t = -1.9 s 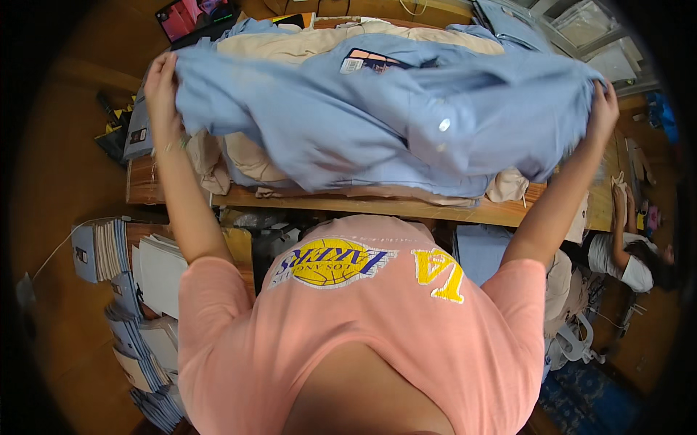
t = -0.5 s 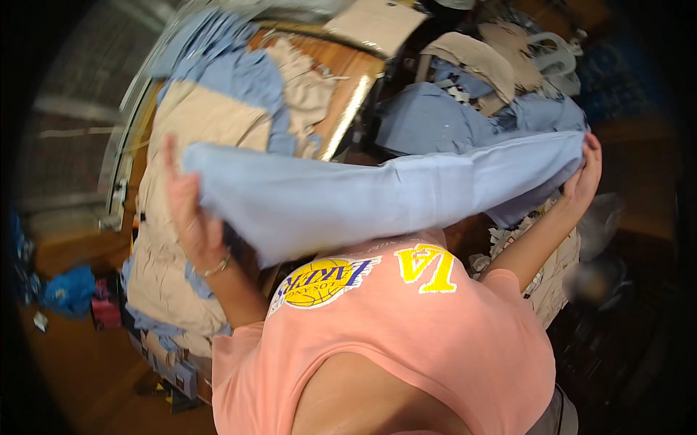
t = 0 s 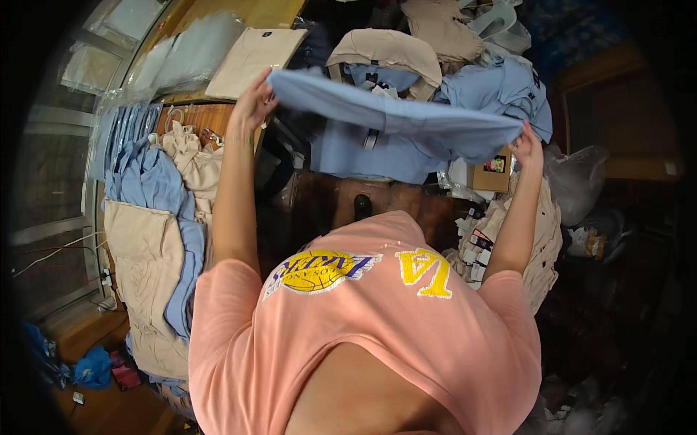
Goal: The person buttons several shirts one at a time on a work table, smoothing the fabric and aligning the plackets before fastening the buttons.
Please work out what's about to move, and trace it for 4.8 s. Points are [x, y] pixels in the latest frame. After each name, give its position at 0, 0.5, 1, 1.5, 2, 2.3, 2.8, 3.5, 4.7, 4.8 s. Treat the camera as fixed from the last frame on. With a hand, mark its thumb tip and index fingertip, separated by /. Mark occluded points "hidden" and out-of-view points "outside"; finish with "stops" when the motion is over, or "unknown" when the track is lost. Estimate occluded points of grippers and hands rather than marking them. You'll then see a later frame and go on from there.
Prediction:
light blue shirt: [390, 115] [389, 103] [219, 268] stops
cream button-up shirt: [147, 272] [147, 272] [147, 272] [177, 255] [181, 255] [183, 257] [180, 255] [179, 250] [199, 248] [200, 248]
left hand: [268, 85]/[270, 72] [298, 125]/[294, 124] [290, 226]/[284, 211] [184, 340]/[171, 341] [150, 364]/[154, 363] [192, 346]/[182, 347] [150, 342]/[148, 341] [187, 362]/[187, 357] [128, 309]/[120, 307] [129, 305]/[123, 304]
right hand: [526, 124]/[524, 118] [480, 164]/[482, 160] [365, 113]/[363, 111] [166, 260]/[158, 259] [123, 225]/[118, 214] [165, 255]/[156, 246] [179, 260]/[166, 263] [158, 205]/[158, 205] [125, 304]/[120, 302] [123, 302]/[117, 297]

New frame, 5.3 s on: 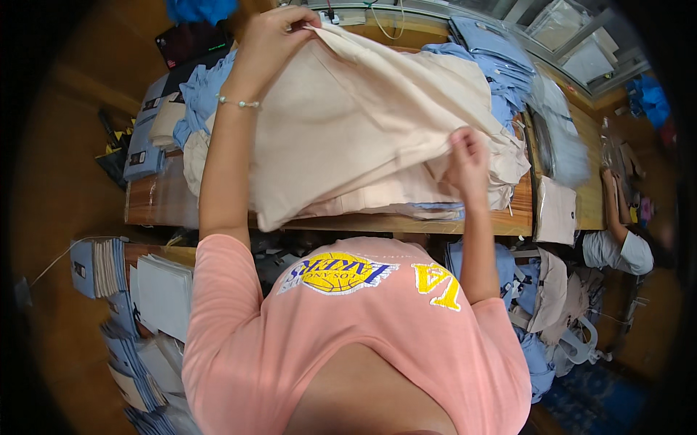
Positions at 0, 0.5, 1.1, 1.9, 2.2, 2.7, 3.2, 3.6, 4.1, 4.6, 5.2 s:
cream button-up shirt: [359, 125] [363, 144] [364, 150] [382, 149] [385, 146] [383, 127] [388, 140] stops
left hand: [316, 32]/[316, 21] [350, 111]/[340, 108] [337, 181]/[332, 168] [366, 177]/[360, 167] [374, 168]/[370, 161] [378, 52]/[375, 48] [364, 158]/[373, 150] [371, 161]/[376, 154] [367, 160]/[374, 151] [362, 163]/[374, 154] [363, 172]/[371, 161]
right hand: [452, 134]/[450, 140] [424, 102]/[427, 93] [373, 185]/[375, 180] [402, 199]/[404, 187] [413, 187]/[413, 184] [434, 67]/[435, 66] [418, 162]/[425, 153] [423, 170]/[428, 166] [425, 173]/[432, 170] [423, 180]/[428, 175] [417, 192]/[420, 186]

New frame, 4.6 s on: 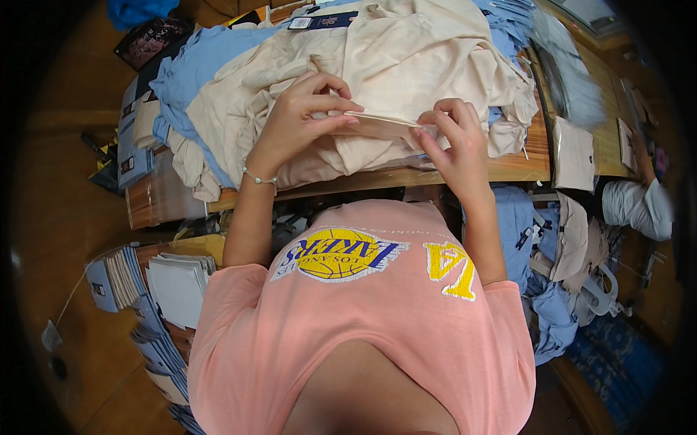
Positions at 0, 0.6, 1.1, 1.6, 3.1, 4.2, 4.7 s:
cream button-up shirt: [379, 92] [379, 94] [376, 94] [365, 82] outside [366, 104] [359, 117]
left hand: [347, 120]/[358, 108] [350, 130]/[357, 115] [350, 129]/[354, 116] [214, 77]/[223, 69] unknown
right hand: [422, 130]/[427, 123] [417, 144]/[420, 137] [417, 144]/[419, 136] [504, 59]/[505, 53] unknown

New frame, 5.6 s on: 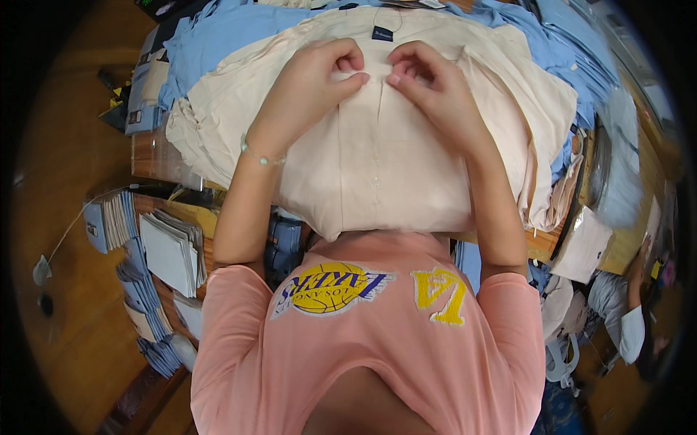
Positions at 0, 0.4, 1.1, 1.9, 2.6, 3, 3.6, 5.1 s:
cream button-up shirt: [376, 136] [377, 123] [381, 90] [479, 285] [481, 262] [481, 262] [481, 262] hidden
cream button-up shirt: [368, 101] [368, 101] [368, 101] [368, 101] [368, 101] [368, 101] [360, 113] [361, 115]
left hand: [363, 81]/[356, 70] [245, 191]/[244, 185] [256, 211]/[260, 189] [560, 268]/[556, 269] [492, 240]/[493, 230] [449, 275]/[456, 262] [313, 107]/[310, 93] [319, 71]/[324, 59]
right hand: [394, 79]/[394, 66] [537, 214]/[535, 209] [498, 201]/[496, 200] [509, 399]/[512, 398] [463, 351]/[465, 352] [537, 297]/[538, 292] [396, 114]/[404, 101] [373, 73]/[361, 53]

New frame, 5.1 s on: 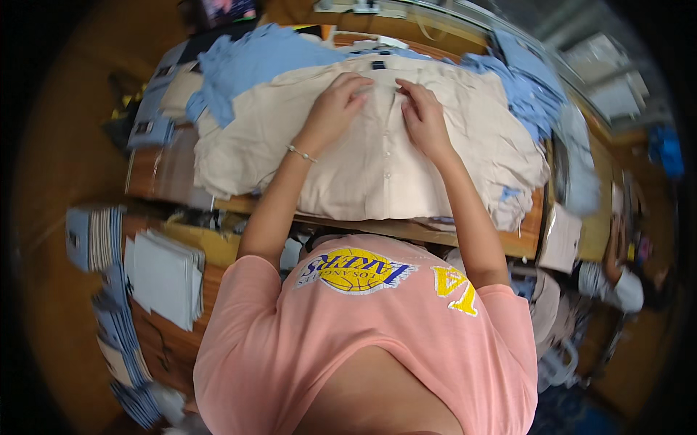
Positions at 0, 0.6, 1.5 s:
left hand: [369, 97]/[372, 89] [396, 90]/[393, 84] [404, 51]/[406, 47]
right hand: [405, 104]/[398, 88] [401, 94]/[408, 88] [393, 136]/[393, 132]

